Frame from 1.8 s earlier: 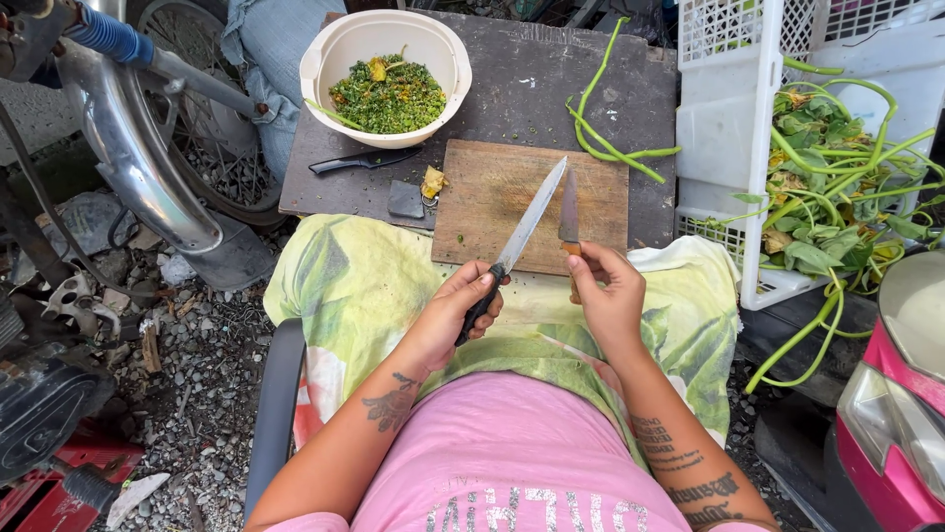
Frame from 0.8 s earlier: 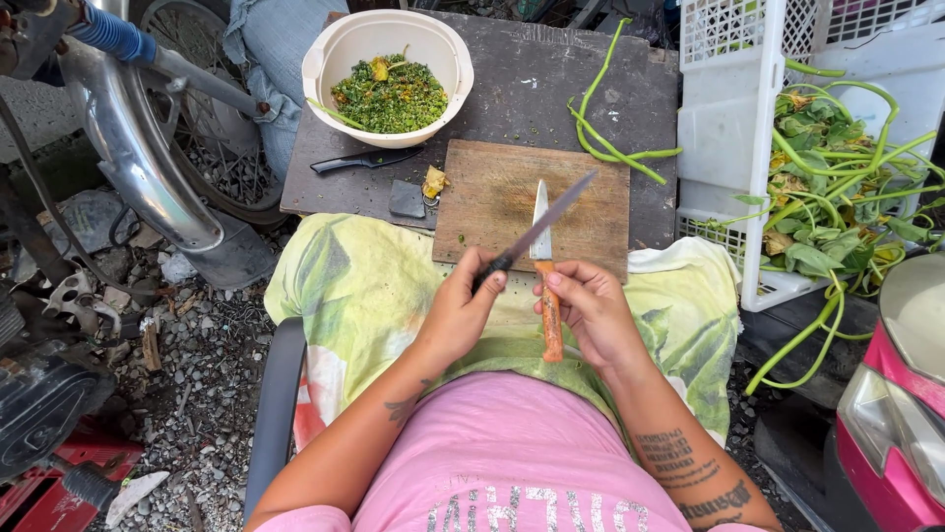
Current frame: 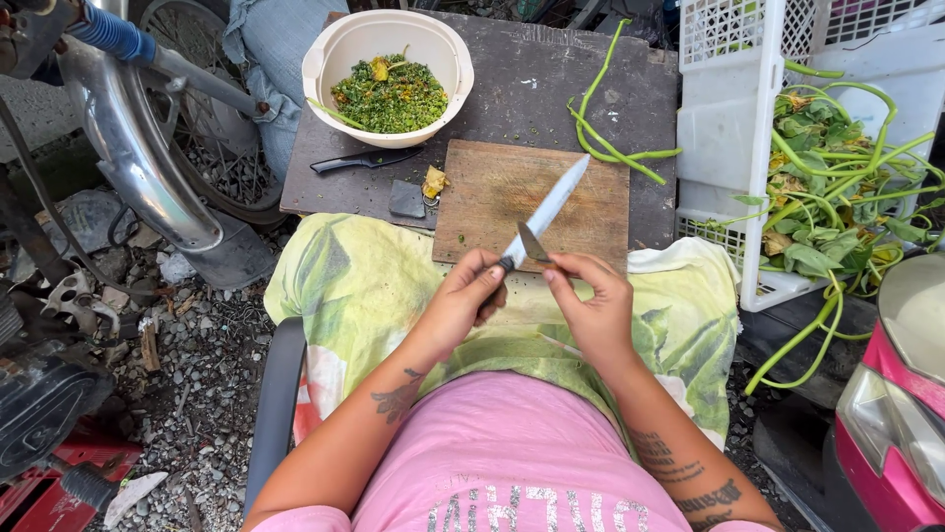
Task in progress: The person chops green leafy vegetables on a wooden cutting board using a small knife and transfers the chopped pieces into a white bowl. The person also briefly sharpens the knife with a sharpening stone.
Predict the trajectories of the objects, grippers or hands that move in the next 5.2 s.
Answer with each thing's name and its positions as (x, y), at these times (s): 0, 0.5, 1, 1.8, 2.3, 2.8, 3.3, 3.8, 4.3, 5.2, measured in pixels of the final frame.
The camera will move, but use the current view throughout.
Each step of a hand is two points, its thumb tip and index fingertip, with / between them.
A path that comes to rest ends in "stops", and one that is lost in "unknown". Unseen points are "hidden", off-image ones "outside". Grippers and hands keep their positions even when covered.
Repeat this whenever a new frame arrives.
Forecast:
long knife with black handle: (532, 231) (521, 221) (523, 239) (527, 242) (528, 240) (537, 249) (514, 247) (526, 241) (522, 236) (515, 234)
small knife with orange handle: (546, 263) (552, 268) (543, 262) (536, 273) (549, 263) (540, 273) (548, 253) (543, 266) (542, 266) (543, 282)
left hand: (497, 266)/(503, 269) (496, 261)/(491, 255) (491, 268)/(497, 274) (499, 283)/(499, 277) (500, 279)/(501, 277) (496, 283)/(493, 277) (490, 282)/(494, 288) (494, 283)/(499, 286) (488, 275)/(493, 278) (491, 274)/(486, 268)
right hand: (552, 275)/(554, 257) (558, 277)/(551, 275) (551, 276)/(552, 261) (543, 279)/(535, 274) (548, 272)/(543, 266) (549, 278)/(544, 277) (549, 269)/(548, 258) (546, 278)/(544, 266) (547, 283)/(546, 271) (555, 292)/(545, 288)

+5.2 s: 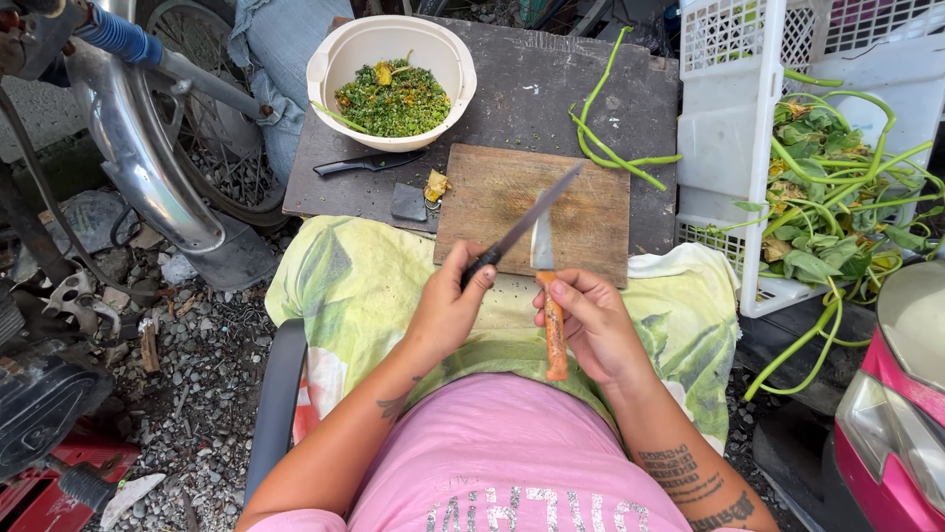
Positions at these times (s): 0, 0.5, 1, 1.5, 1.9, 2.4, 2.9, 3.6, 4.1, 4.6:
long knife with black handle: (518, 231) (528, 239) (531, 245) (537, 250) (534, 247) (522, 227) (517, 228) (536, 235) (518, 229) (525, 232)
small knife with orange handle: (545, 278) (540, 282) (543, 271) (557, 256) (546, 266) (551, 264) (556, 268) (548, 261) (551, 263) (549, 272)
left hand: (494, 270)/(489, 264) (499, 276)/(498, 272) (501, 284)/(501, 280) (501, 289)/(504, 289) (499, 282)/(504, 282) (496, 271)/(496, 264) (497, 271)/(492, 265) (503, 273)/(506, 273) (497, 267)/(496, 265) (504, 277)/(498, 272)
right hand: (557, 288)/(547, 284) (550, 285)/(540, 282) (546, 279)/(538, 275) (552, 270)/(547, 263) (548, 277)/(549, 265) (552, 287)/(549, 274) (560, 283)/(554, 279) (550, 275)/(551, 262) (551, 282)/(549, 273) (555, 278)/(549, 276)

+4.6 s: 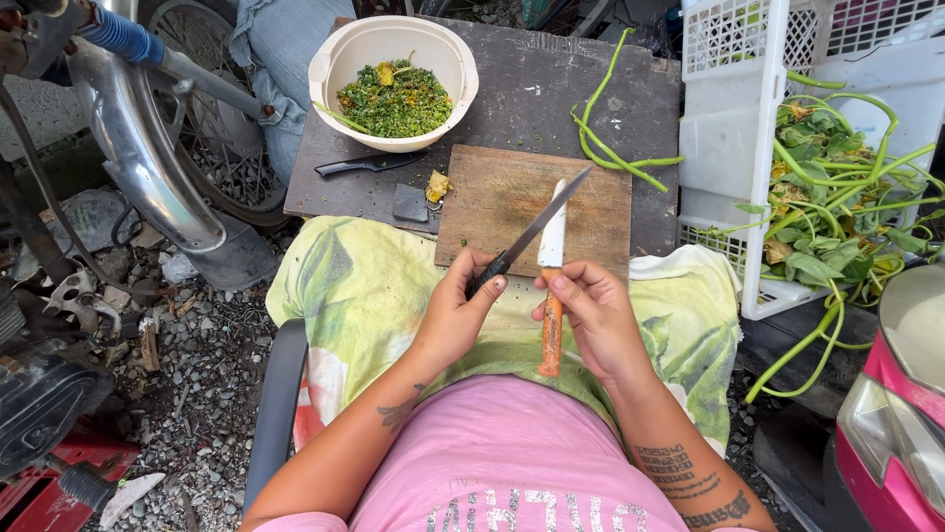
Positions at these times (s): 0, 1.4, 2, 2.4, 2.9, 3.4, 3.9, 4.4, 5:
long knife with black handle: (527, 235) (537, 258) (534, 247) (529, 240) (546, 255) (542, 258) (536, 245) (527, 236) (532, 235)
left hand: (506, 280)/(499, 274) (507, 288)/(509, 296) (498, 281)/(502, 287) (501, 283)/(495, 277) (516, 292)/(512, 287) (509, 293)/(511, 298) (502, 282)/(503, 282) stops

